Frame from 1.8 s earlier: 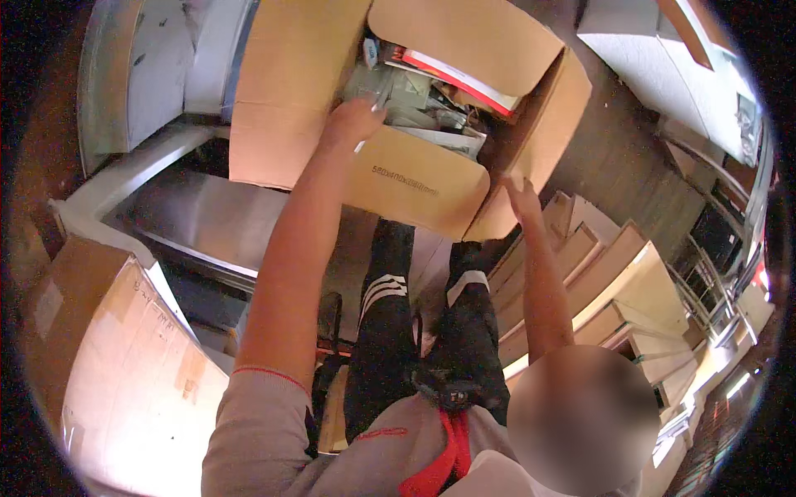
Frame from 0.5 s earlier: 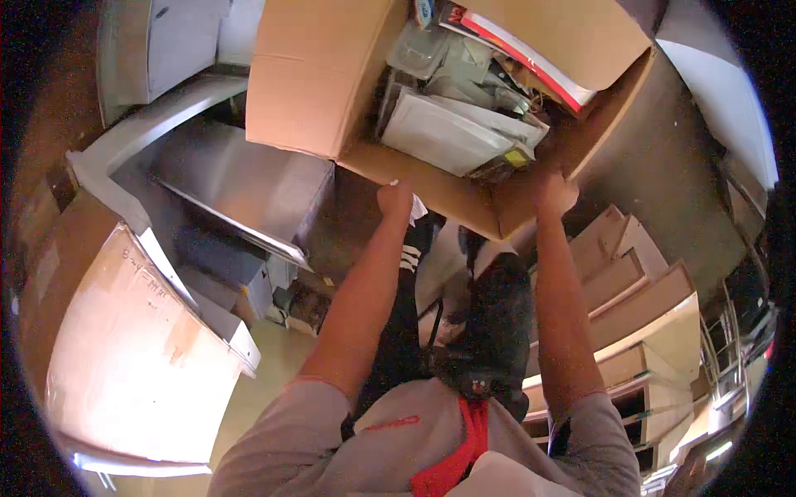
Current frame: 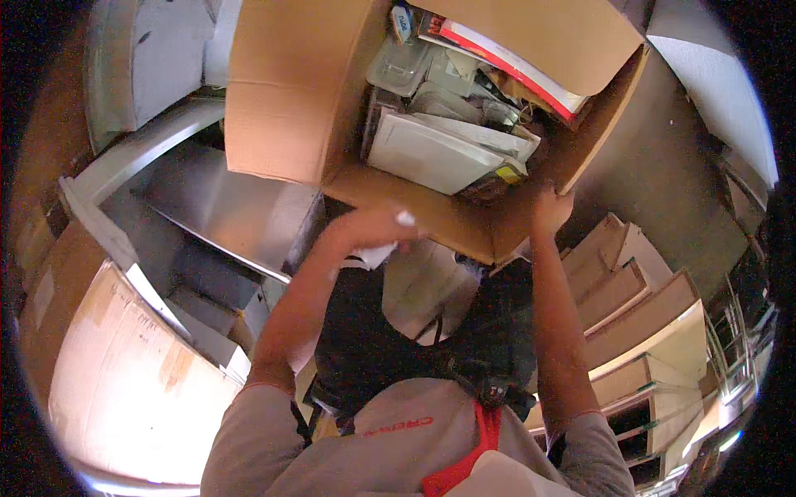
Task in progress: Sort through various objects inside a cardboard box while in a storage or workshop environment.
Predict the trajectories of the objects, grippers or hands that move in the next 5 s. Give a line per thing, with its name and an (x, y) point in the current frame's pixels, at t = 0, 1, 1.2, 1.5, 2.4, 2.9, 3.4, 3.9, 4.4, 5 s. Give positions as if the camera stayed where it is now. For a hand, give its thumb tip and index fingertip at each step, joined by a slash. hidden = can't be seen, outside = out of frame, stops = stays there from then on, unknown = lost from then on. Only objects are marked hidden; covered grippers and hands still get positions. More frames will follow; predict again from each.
large cardboard box: (448, 118) (452, 135) stops
flat white plastic-wrapped package: (442, 159) (445, 256) (440, 277) (439, 289) (367, 131) (403, 94) (517, 124) (512, 114) (483, 86) (456, 105)
flat translucent plastic-wrapped package: (475, 134) (475, 134) (475, 134) (475, 134) (461, 163) (558, 50) (625, 46) (630, 58) (537, 55) (484, 57)
crumpled white tissue: (377, 252) (356, 179) (353, 198) (346, 183) (325, 133) (357, 99) (467, 96) (470, 91) hidden hidden
left hand: (424, 229)/(420, 218) (400, 201)/(405, 185) (399, 205)/(403, 196) (393, 204)/(396, 191) (339, 108)/(323, 89) (357, 68)/(361, 50) (493, 70)/(501, 66) (481, 60)/(495, 57) (455, 40)/(487, 43) (447, 94)/(447, 93)
right hand: (550, 183)/(561, 184) (522, 197)/(527, 193) (511, 212)/(520, 213) (514, 174)/(524, 150) (491, 166)/(494, 148) (617, 115)/(613, 86) (629, 112)/(622, 89) (629, 109)/(613, 85) (593, 81)/(605, 69) (576, 87)/(560, 75)

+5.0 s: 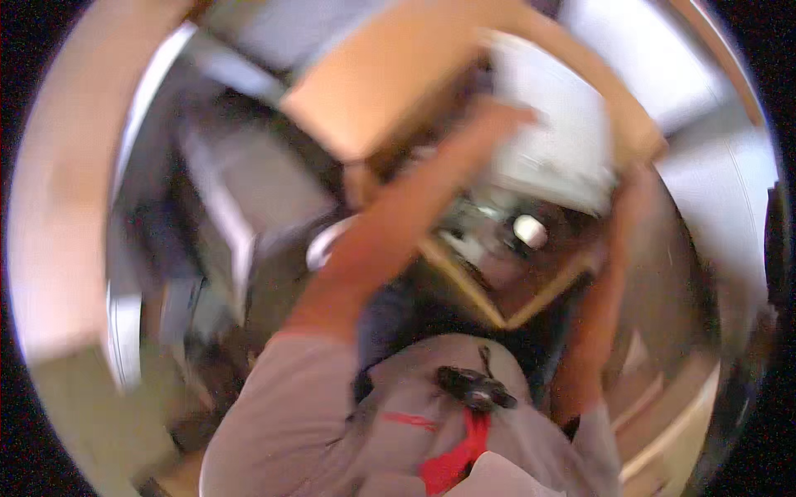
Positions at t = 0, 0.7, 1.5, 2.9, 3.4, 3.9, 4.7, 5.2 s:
flat white plastic-wrapped package: (545, 112) (643, 232) (624, 281) hidden hidden hidden hidden hidden
flat translucent plastic-wrapped package: (556, 128) (657, 242) (613, 287) hidden hidden hidden hidden hidden
clear plastic container with hinged lid: hidden hidden (515, 201) hidden hidden hidden (396, 40) (378, 20)
black remote control: (480, 223) (480, 223) (480, 223) (487, 230) (505, 238) (494, 168) (414, 39) (404, 23)
crumpled white tissue: hidden hidden hidden hidden hidden (349, 114) (354, 89) (354, 85)
left hand: (531, 119)/(525, 130) (663, 183)/(650, 157) (502, 193)/(528, 181) unknown
right hand: (627, 167)/(612, 163) (663, 284)/(660, 272) (614, 308)/(609, 307) (476, 206)/(495, 186) (516, 221)/(517, 196) (523, 141)/(523, 142) (589, 159)/(599, 166) (602, 205)/(616, 190)

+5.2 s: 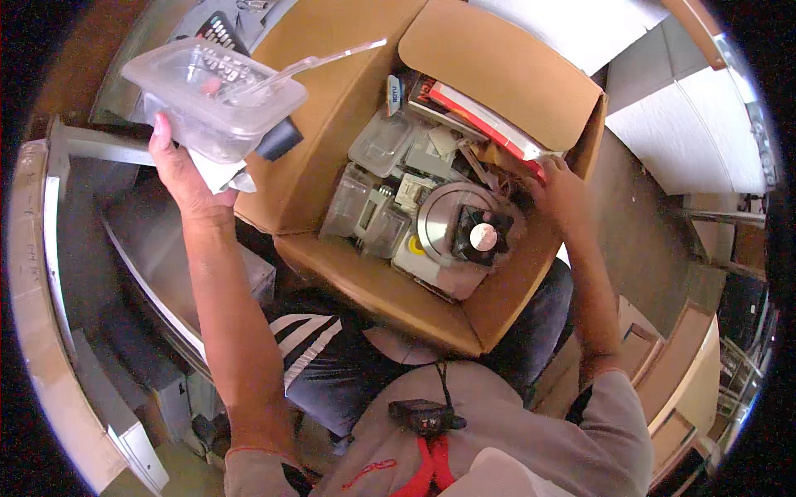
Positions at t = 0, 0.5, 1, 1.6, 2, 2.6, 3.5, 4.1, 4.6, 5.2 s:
clear plastic container with hinged lid: (214, 99) (225, 100) (233, 104) (239, 99) (232, 102) (240, 89) (258, 86) (259, 85) (265, 85) (270, 80)
black remote control: (246, 84) (256, 89) (260, 90) (262, 87) (261, 93) (281, 104) (295, 86) (292, 107) (301, 87) (307, 88)
flat red and white box: (488, 127) (488, 127) (488, 127) (507, 103) (499, 115) (671, 147) (581, 243) stops
brown paper bag: (507, 164) (507, 164) (507, 164) (507, 164) (507, 164) (507, 164) (507, 164) (537, 119) (575, 133) (663, 189)
crumpled white tissue: (224, 174) (229, 171) (236, 176) (240, 167) (233, 170) (237, 160) (254, 160) (254, 146) stops
left hand: (157, 115)/(191, 80) (172, 109)/(204, 84) (182, 110)/(211, 87) (184, 103)/(213, 86) (179, 105)/(208, 87) (196, 93)/(221, 77) (205, 82)/(233, 66) (199, 81)/(233, 60) (211, 76)/(244, 59) (224, 75)/(254, 62)
right hand: (533, 179)/(544, 158) (592, 84)/(626, 57) (557, 45)/(567, 63) (547, 54)/(562, 48) (514, 106)/(535, 81) (714, 159)/(711, 156) (604, 178)/(615, 177) (533, 147)/(538, 144) (635, 98)/(636, 94) (711, 157)/(712, 159)

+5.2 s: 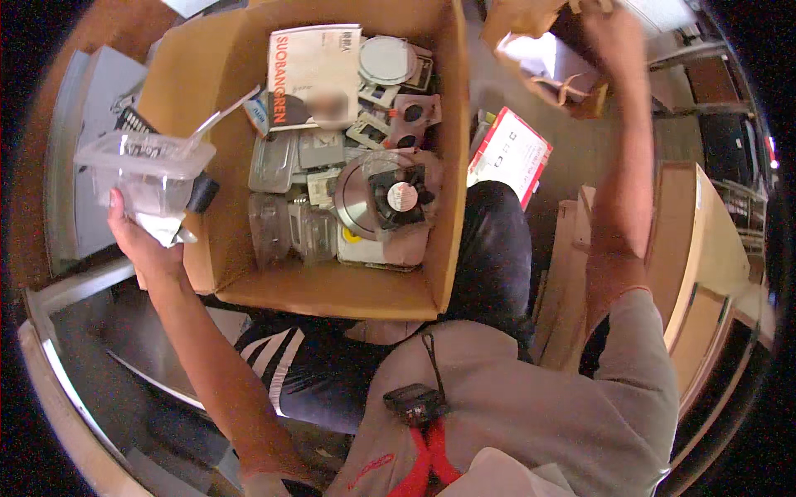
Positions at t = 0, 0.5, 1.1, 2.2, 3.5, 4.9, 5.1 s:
clear plastic container with hinged lid: (146, 171) (153, 171) (145, 180) (120, 200) (130, 174) hidden (140, 193)
black remote control: (172, 162) (178, 159) (170, 169) (145, 186) (157, 164) hidden (185, 184)
brown paper bag: (547, 56) (501, 83) (493, 83) (497, 70) stops
white SUOBANGREN box: (315, 77) (315, 77) (315, 77) (306, 79) (540, 154) (522, 149) (522, 149)
black cooling fan: (400, 196) (400, 196) (400, 196) (400, 196) (400, 196) (398, 209) (377, 177)
crumpled white tissue: (164, 226) (172, 229) (164, 235) (147, 244) (154, 224) (159, 258) (154, 222)
left hand: (111, 190)/(131, 164) (117, 187)/(139, 163) (113, 192)/(133, 170) (86, 226)/(100, 197) (92, 198)/(107, 166) (85, 234)/(89, 187) (88, 210)/(98, 180)
right hand: outside/(596, 1) (530, 69)/(523, 66) (516, 87)/(509, 87) (334, 73)/(330, 80) (561, 172)/(559, 173) (405, 195)/(398, 175) (378, 164)/(375, 142)

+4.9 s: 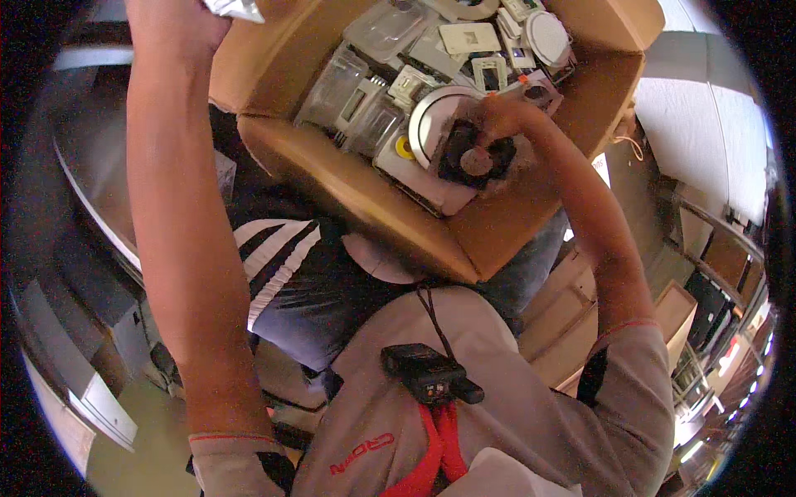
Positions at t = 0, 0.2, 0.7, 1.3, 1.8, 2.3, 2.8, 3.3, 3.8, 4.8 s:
clear plastic container with hinged lid: hidden outside outside outside (507, 15) (500, 7) (528, 54) (519, 52) outside hidden
black remote control: hidden outside outside outside (553, 13) (626, 58) (643, 47) (617, 49) (617, 16) outside
black cooling fan: (476, 158) (490, 118) (667, 192) (597, 205) stops
crumpled white tissue: (234, 9) outside outside (422, 33) (426, 46) (415, 48) (428, 69) (433, 57) outside outside
right hand: (487, 150)/(487, 127) (492, 108)/(501, 88) (663, 205)/(657, 203) (631, 192)/(633, 192) (546, 60)/(506, 41) (619, 88)/(600, 64) (609, 54)/(594, 53) (575, 13)/(573, 5) outside (478, 68)/(489, 60)

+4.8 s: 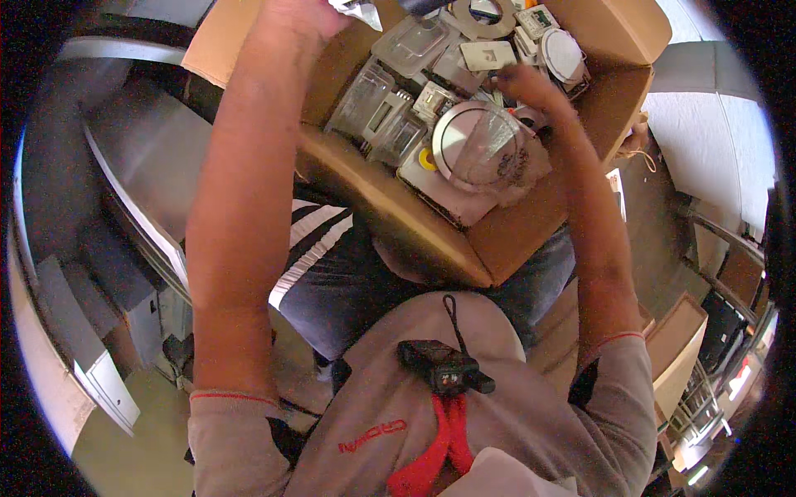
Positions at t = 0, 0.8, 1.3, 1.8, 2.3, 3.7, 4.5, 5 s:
clear plastic container with hinged lid: hidden outside outside (520, 36) (542, 23) (465, 47) (547, 140) (553, 150)
black remote control: (423, 6) outside (421, 10) (529, 108) (575, 74) hidden (564, 176) (571, 184)
round metal lid in bubble wrap: (481, 147) (484, 149) (648, 224) (655, 167) (674, 128) (572, 117) (601, 193) (633, 210)
crumpled white tissue: (358, 12) (339, 22) (376, 21) (489, 116) (519, 93) hidden (515, 208) (522, 224)
left hand: outside outside outside outside/(509, 10) outside/(581, 23) (444, 25)/(487, 13) (522, 109)/(544, 120) (530, 121)/(555, 124)
right hand: (494, 85)/(505, 78) (483, 128)/(491, 113) (664, 234)/(654, 217) (685, 209)/(671, 189) (722, 208)/(693, 168) (612, 147)/(604, 141) (617, 195)/(611, 192) (661, 223)/(660, 221)

